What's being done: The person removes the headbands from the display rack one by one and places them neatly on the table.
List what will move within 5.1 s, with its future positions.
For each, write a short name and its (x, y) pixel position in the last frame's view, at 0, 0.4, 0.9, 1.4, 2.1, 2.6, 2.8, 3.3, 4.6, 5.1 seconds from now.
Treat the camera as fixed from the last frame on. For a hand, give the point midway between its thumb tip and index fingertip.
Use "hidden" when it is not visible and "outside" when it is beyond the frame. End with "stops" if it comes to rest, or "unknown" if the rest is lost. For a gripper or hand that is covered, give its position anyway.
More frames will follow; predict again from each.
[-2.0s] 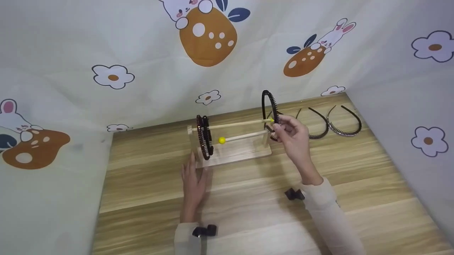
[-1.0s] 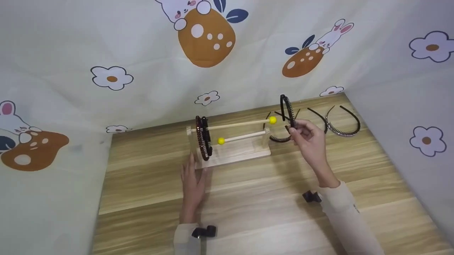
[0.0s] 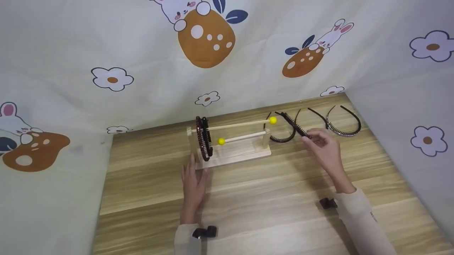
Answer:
black toothed headband: (295, 126) (294, 133) (294, 142) (291, 154) (291, 164) stops
right hand: (301, 139) (302, 147) (301, 158) (301, 169) (301, 176) (302, 178) (302, 177) (299, 174) (270, 153) (255, 147)

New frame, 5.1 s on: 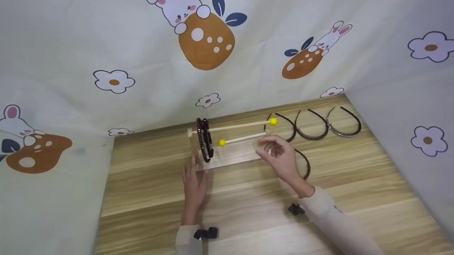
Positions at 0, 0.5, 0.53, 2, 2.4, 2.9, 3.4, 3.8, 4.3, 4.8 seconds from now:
right hand: (255, 148) (234, 151) (233, 151) (209, 151) (206, 150) (205, 152) (207, 152) (207, 150) (212, 146) (215, 143)

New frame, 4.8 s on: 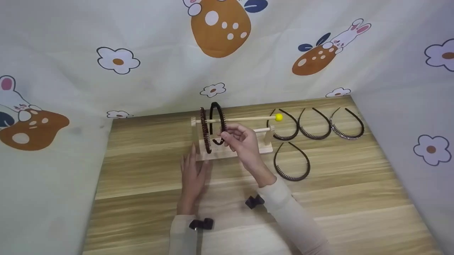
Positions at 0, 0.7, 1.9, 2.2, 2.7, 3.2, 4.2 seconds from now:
black toothed headband: (218, 123) (222, 119) (236, 113) (242, 111) (249, 110) (255, 109) (270, 106)
right hand: (219, 134) (225, 131) (241, 126) (245, 125) (253, 124) (259, 123) (274, 120)

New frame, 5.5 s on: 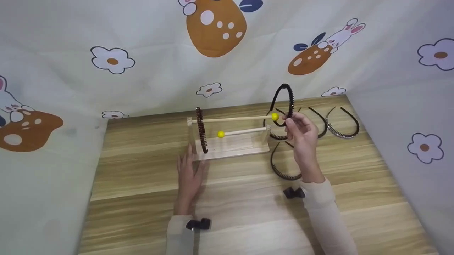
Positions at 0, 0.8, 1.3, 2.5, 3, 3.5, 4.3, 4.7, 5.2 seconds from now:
black toothed headband: (282, 106) (301, 113) (308, 124) (322, 136) (325, 143) (327, 154) (327, 162) stops
right hand: (284, 120) (300, 130) (313, 139) (325, 158) (331, 165) (336, 173) (338, 180) stops

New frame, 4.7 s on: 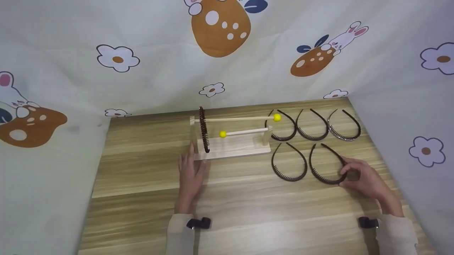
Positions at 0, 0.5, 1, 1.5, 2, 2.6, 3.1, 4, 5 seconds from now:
right hand: (339, 182) (336, 183) (320, 173) (286, 157) (257, 150) (232, 148) (218, 143) (201, 139) (201, 138)

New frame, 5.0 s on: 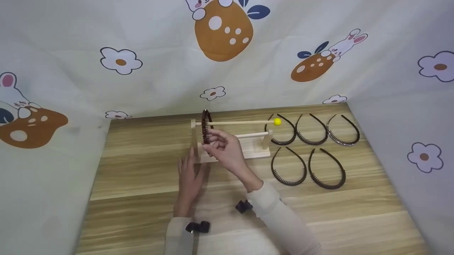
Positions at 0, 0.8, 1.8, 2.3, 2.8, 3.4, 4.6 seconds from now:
brown toothed headband: (206, 131) (210, 127) (218, 120) (223, 118) (231, 116) (240, 114) (258, 112)
right hand: (202, 142) (208, 138) (220, 132) (227, 130) (236, 128) (245, 126) (262, 125)

